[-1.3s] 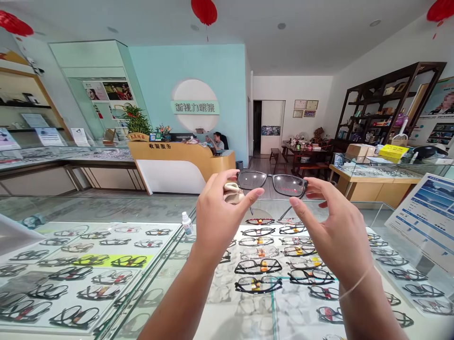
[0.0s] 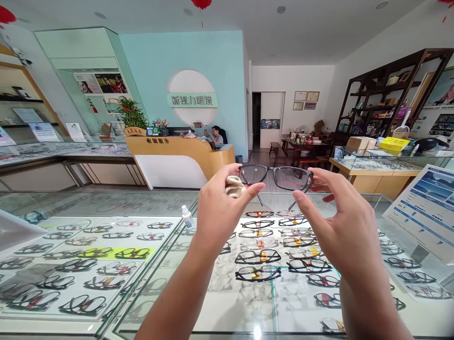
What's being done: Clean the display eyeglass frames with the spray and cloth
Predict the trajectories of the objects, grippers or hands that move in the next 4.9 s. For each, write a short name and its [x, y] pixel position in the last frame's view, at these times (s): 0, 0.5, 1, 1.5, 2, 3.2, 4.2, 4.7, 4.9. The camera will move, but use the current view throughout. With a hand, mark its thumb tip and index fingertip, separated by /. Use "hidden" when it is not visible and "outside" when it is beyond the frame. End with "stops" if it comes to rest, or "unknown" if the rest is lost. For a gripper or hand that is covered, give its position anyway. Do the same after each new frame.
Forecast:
black rectangular eyeglasses with red tag: [274, 177] [273, 176] [272, 176] [271, 176] [270, 173] [271, 174] [278, 178] [282, 187] [280, 188]
cream cleaning cloth: [234, 186] [231, 187] [230, 191] [230, 191] [229, 187] [226, 190] [233, 185] [247, 193] [244, 193]
left hand: [263, 184]/[243, 168] [264, 185]/[239, 168] [266, 186]/[236, 169] [266, 186]/[235, 169] [263, 184]/[235, 165] [263, 185]/[227, 158] [266, 189]/[241, 154] [277, 200]/[261, 162] [278, 204]/[257, 157]
right hand: [297, 193]/[308, 172] [298, 193]/[306, 171] [301, 193]/[306, 169] [300, 193]/[305, 170] [299, 192]/[306, 163] [314, 180]/[301, 170] [322, 183]/[308, 173] [291, 191]/[285, 191] [289, 193]/[286, 196]

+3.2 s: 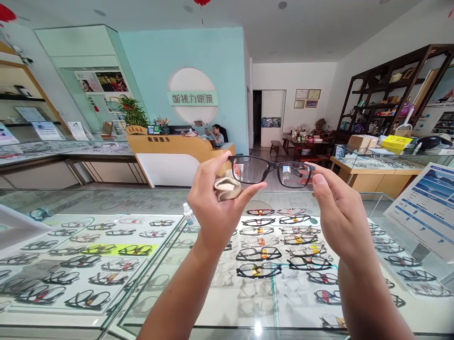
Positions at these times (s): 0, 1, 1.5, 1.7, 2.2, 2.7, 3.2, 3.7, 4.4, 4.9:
black rectangular eyeglasses with red tag: [272, 172] [279, 176] [283, 184] [281, 186] [281, 188] [262, 205] [221, 275] [209, 267] [215, 270] [207, 267]
cream cleaning cloth: [227, 187] [234, 182] [248, 191] [245, 190] [245, 189] [230, 225] [189, 283] hidden hidden hidden
left hand: [264, 183]/[228, 156] [267, 186]/[242, 152] [278, 197]/[262, 160] [278, 201]/[258, 155] [274, 194]/[257, 153] [262, 216]/[259, 217] [219, 274]/[218, 269] [205, 269]/[206, 264] [209, 268]/[212, 266] [212, 251]/[215, 246]
right hand: [315, 177]/[302, 167] [323, 180]/[309, 170] [292, 189]/[286, 188] [290, 190]/[287, 194] [286, 192]/[284, 197] [267, 212]/[262, 217] [250, 309]/[242, 299] [296, 313]/[297, 316] [305, 313]/[303, 318] [305, 314]/[304, 323]

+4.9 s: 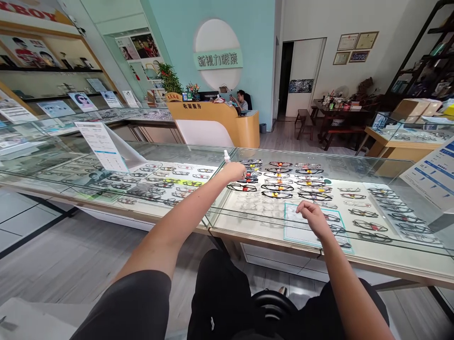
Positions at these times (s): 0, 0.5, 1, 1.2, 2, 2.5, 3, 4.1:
black rounded eyeglasses with red tag: [247, 178] [247, 178] [274, 154] [287, 151] [283, 157] [287, 159] [284, 157] [278, 152]
cream cleaning cloth: hidden hidden [264, 149] [278, 148] [273, 155] [275, 157] [273, 155] [270, 152]
left hand: [242, 179]/[244, 177] [245, 179]/[244, 178] [274, 154]/[270, 157] [288, 151]/[283, 154] [282, 156]/[281, 159] [286, 158]/[285, 160] [283, 156]/[283, 158] [279, 151]/[279, 153]
right hand: [300, 210]/[298, 214] [299, 211]/[299, 215] [302, 209]/[301, 212] [300, 204]/[299, 210] [292, 163]/[291, 166] [288, 164]/[289, 168] [307, 155]/[309, 150] [296, 164]/[296, 161]

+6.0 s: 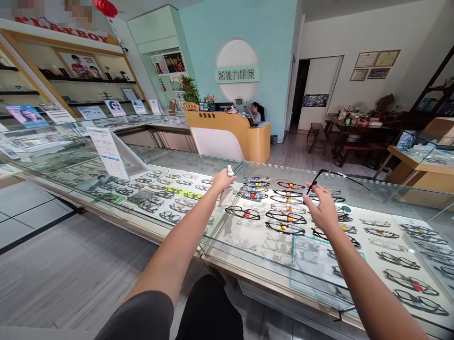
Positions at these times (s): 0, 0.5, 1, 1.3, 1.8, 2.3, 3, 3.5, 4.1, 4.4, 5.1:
black rounded eyeglasses with red tag: [315, 183] [319, 184] [301, 192] [300, 192] [294, 194] [306, 188] [305, 188] [305, 189] [307, 189] [307, 190] [312, 186]
cream cleaning cloth: [226, 196] [226, 196] [226, 196] [226, 196] [226, 196] [226, 196] [226, 196] [226, 196] [226, 196] [223, 198] [280, 183]
small white spray bottle: [230, 174] [278, 175] [273, 183] [274, 187] [281, 189] [290, 196] [237, 162] [232, 172] stops
left hand: [236, 177]/[230, 176] [284, 178]/[283, 176] [265, 166]/[274, 194] [271, 169]/[277, 194] [282, 179]/[283, 198] [295, 195]/[284, 208] [241, 165]/[241, 164] [236, 178]/[234, 173] [235, 183]/[228, 180] [227, 190]/[221, 192] [274, 169]/[279, 170]
right hand: [304, 195]/[305, 185] [313, 189]/[308, 183] [299, 196]/[292, 200] [300, 195]/[292, 200] [297, 200]/[285, 204] [307, 190]/[295, 189] [307, 192]/[296, 190] [307, 193]/[295, 191] [309, 192]/[297, 191] [308, 193]/[296, 193] [317, 187]/[303, 187]

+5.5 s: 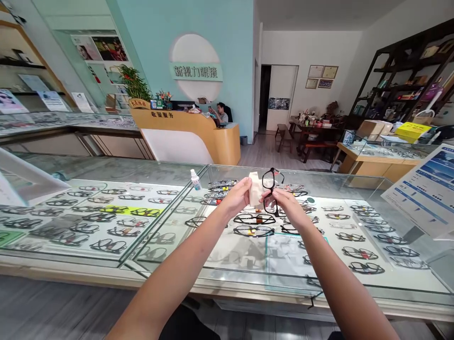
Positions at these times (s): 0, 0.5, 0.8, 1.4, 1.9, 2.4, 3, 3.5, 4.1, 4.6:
black rounded eyeglasses with red tag: [270, 191] [269, 193] [266, 194] [265, 194] stops
left hand: [255, 179]/[257, 184] [251, 179]/[251, 183] [255, 183]/[255, 183] [253, 181]/[253, 181] [256, 183]/[252, 182] [260, 186]/[260, 195] [265, 196]/[260, 192] [257, 184]/[258, 192] [264, 198]/[258, 192] [255, 187]/[252, 195]
right hand: [271, 192]/[263, 197] [270, 195]/[260, 200] [267, 197]/[258, 205] [266, 196]/[257, 204] [264, 199]/[255, 209] [263, 201]/[255, 210] [263, 201]/[256, 212] [260, 204]/[253, 217] [263, 201]/[256, 214] [265, 200]/[259, 214]

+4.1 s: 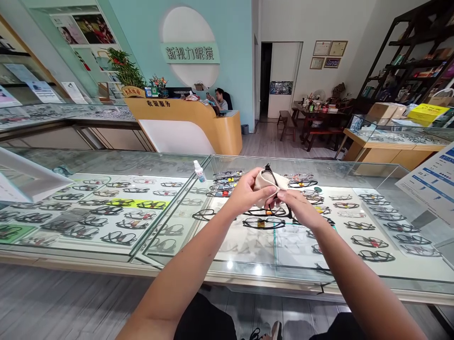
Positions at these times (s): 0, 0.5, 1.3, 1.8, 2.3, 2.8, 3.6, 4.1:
left hand: [278, 190]/[269, 184] [268, 179]/[263, 187] [270, 182]/[268, 184] [268, 174]/[264, 186] [278, 185]/[269, 184] [273, 183]/[271, 183] [268, 177]/[269, 183] [273, 179]/[265, 185]

